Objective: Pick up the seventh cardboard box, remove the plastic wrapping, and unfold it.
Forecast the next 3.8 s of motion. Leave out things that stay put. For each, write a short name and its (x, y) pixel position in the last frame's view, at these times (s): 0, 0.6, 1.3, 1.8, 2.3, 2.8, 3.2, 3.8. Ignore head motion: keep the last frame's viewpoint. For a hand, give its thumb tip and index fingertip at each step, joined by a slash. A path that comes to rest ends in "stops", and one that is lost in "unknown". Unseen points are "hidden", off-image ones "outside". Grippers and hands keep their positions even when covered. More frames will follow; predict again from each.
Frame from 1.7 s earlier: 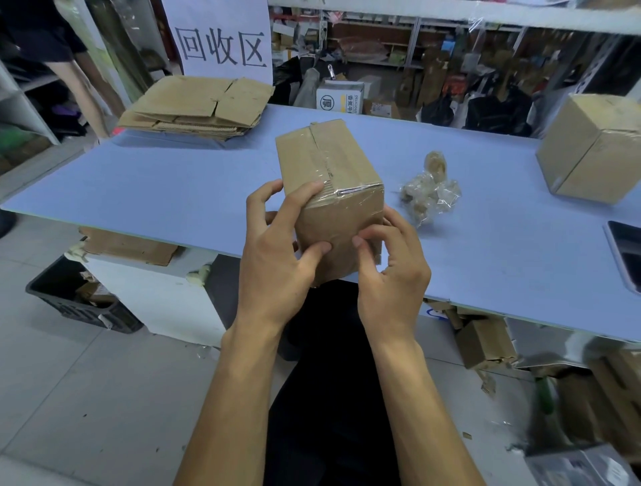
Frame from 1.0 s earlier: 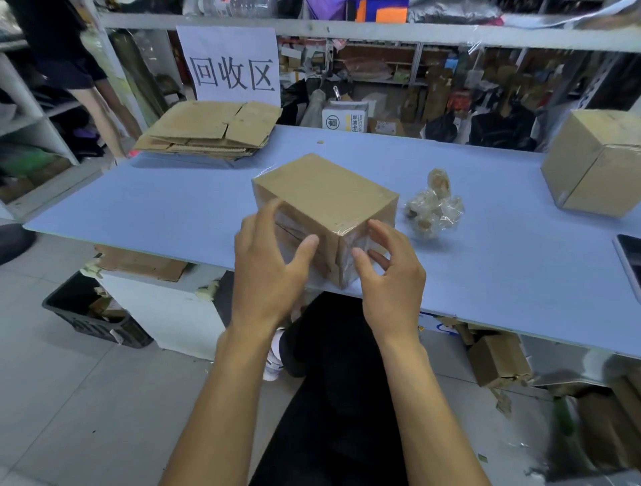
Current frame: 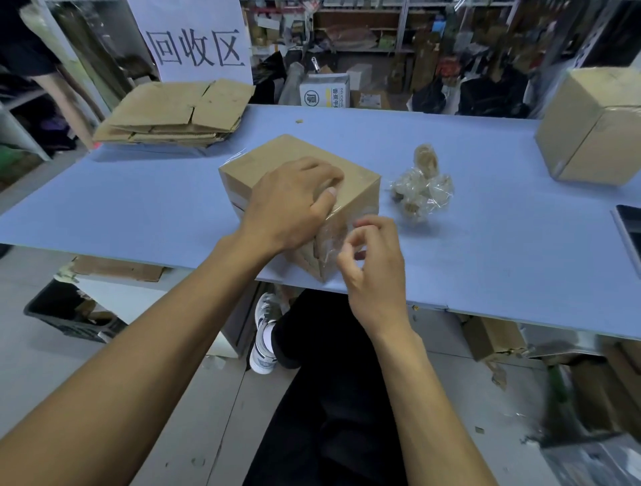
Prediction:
small brown cardboard box: (301, 200) (299, 200) (300, 203) (300, 203) (303, 204) (304, 225) (297, 226) (298, 224)
clear packing tape strip: (330, 240) (332, 241) (347, 233) (351, 233) (344, 242) (346, 251) (334, 254) (345, 242)
left hand: (329, 189)/(338, 178) (329, 192)/(338, 178) (327, 189)/(338, 178) (330, 189)/(338, 177) (353, 209)/(345, 176) (331, 240)/(338, 202) (340, 229)/(343, 211) (345, 213)/(342, 205)
right hand: (346, 246)/(346, 248) (346, 234)/(353, 225) (378, 239)/(375, 224) (374, 223)/(372, 236) (410, 226)/(404, 233) (386, 236)/(383, 231) (345, 251)/(367, 222) (374, 239)/(370, 238)

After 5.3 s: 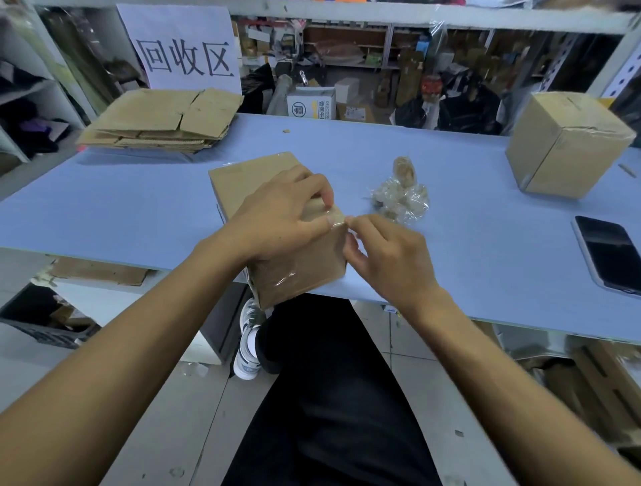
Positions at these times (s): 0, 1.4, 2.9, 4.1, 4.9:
small brown cardboard box: (280, 226) (276, 221) (246, 224) (250, 222) (305, 232)
clear packing tape strip: (339, 222) (360, 218) (272, 168) (287, 205) (306, 181)
left hand: (332, 216)/(328, 207) (331, 239)/(346, 208) (265, 238)/(261, 225) (296, 231)/(254, 215) (287, 241)/(276, 202)
right hand: (360, 224)/(356, 231) (386, 202)/(367, 224) (259, 244)/(271, 208) (305, 222)/(300, 214) (322, 178)/(297, 179)

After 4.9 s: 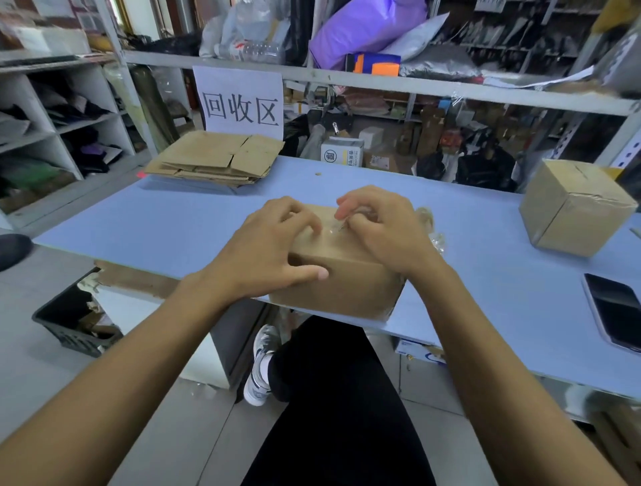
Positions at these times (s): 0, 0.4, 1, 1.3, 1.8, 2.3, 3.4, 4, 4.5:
small brown cardboard box: (339, 264) (331, 261) (336, 258) (341, 255) (342, 261) (334, 261) (336, 253) stops
clear packing tape strip: (343, 222) (347, 209) (358, 220) (367, 226) (359, 229) (365, 229) (380, 229) (392, 221) (401, 223)
left hand: (325, 270)/(317, 237) (336, 190)/(328, 191) (353, 215)/(351, 201) (360, 202)/(353, 219) (356, 223)/(329, 214) (358, 206)/(363, 211) (378, 219)/(380, 213) (390, 214)/(392, 210) (391, 225)/(400, 211)
right hand: (356, 221)/(336, 220) (339, 224)/(338, 207) (335, 239)/(353, 186) (340, 255)/(359, 211) (340, 256)/(358, 213) (344, 252)/(358, 214) (345, 252)/(361, 212) (387, 236)/(393, 219) (398, 228)/(400, 223)

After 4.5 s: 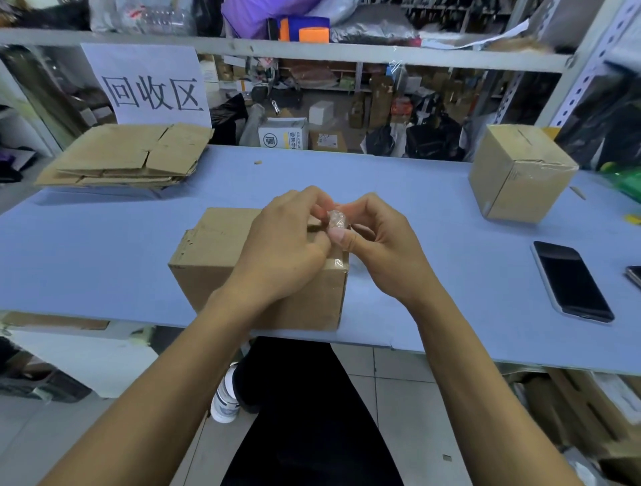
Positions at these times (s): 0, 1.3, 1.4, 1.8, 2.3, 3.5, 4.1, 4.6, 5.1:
small brown cardboard box: (262, 267) (264, 268) (262, 269) (265, 269) (265, 268) (268, 267) (270, 271) (247, 261) (240, 274)
clear packing tape strip: (337, 222) (355, 250) (355, 248) (356, 253) (363, 231) (395, 204) hidden hidden hidden
left hand: (326, 227)/(334, 209) (322, 233)/(345, 217) (320, 230)/(348, 221) (316, 226)/(345, 218) (373, 254)/(341, 229) (365, 260)/(346, 219) (350, 222)/(348, 191) (172, 262)/(160, 247) (176, 322)/(149, 258)
right hand: (333, 229)/(336, 222) (340, 277)/(349, 263) (338, 278)/(347, 267) (355, 281)/(366, 277) (366, 225)/(376, 228) (404, 196)/(396, 195) (365, 211)/(363, 201) (316, 210)/(314, 186) (315, 249)/(318, 230)

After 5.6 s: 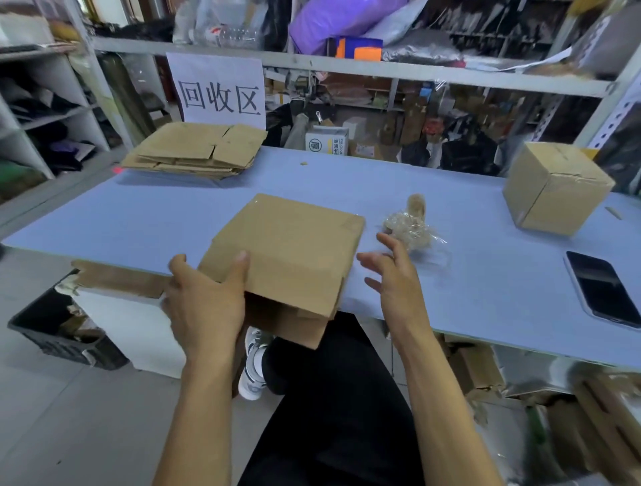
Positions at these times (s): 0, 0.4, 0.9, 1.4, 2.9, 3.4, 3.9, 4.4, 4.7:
small brown cardboard box: (285, 263) (287, 247) (296, 241) (298, 245) (327, 201) (315, 225) (307, 231) (303, 235) (301, 236)
clear packing tape strip: hidden hidden (352, 262) (368, 252) (392, 203) (362, 218) (352, 224) (349, 220) (340, 215)
left hand: (243, 253)/(193, 259) (330, 281)/(328, 242) (323, 232)/(333, 232) (343, 231)/(355, 221) (356, 228)/(352, 172) (347, 230)/(331, 206) (328, 251)/(302, 226) (313, 247)/(288, 231) (313, 236)/(304, 225)
right hand: (371, 252)/(376, 227) (346, 244)/(357, 216) (355, 248)/(353, 251) (384, 247)/(385, 252) (383, 193)/(388, 216) (350, 216)/(351, 230) (335, 225)/(337, 227) (341, 217)/(344, 233) (328, 254)/(339, 233)

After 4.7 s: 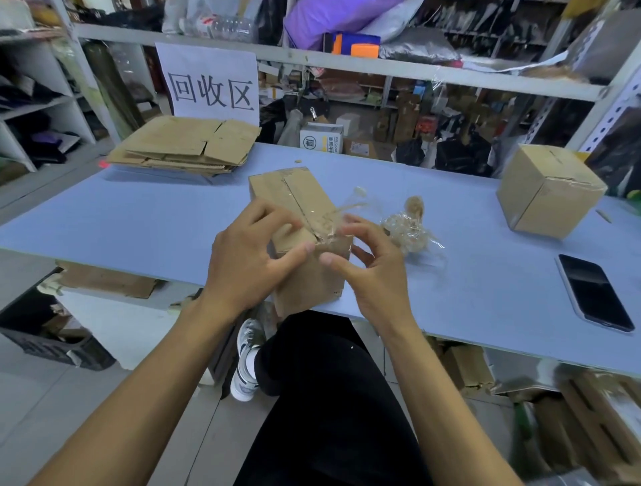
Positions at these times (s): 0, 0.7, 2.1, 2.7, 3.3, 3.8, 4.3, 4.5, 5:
small brown cardboard box: (298, 240) (299, 240) (307, 238) (309, 234) (338, 247) (347, 253) (336, 250) (310, 244) (305, 243)
clear packing tape strip: (339, 218) (337, 222) (348, 208) (351, 206) (341, 181) (341, 186) (339, 210) (318, 207) (302, 193)
left hand: (311, 241)/(301, 229) (307, 237)/(293, 234) (311, 230)/(304, 220) (339, 230)/(303, 210) (346, 198)/(330, 183) (333, 201)/(337, 197) (320, 209)/(327, 193) (301, 188)/(307, 187) (282, 187)/(304, 194)
right hand: (326, 259)/(337, 238) (339, 249)/(352, 242) (359, 215)/(363, 220) (353, 230)/(362, 197) (360, 186)/(346, 185) (377, 175)/(355, 179) (342, 229)/(345, 198) (312, 232)/(325, 202) (313, 256)/(320, 201)

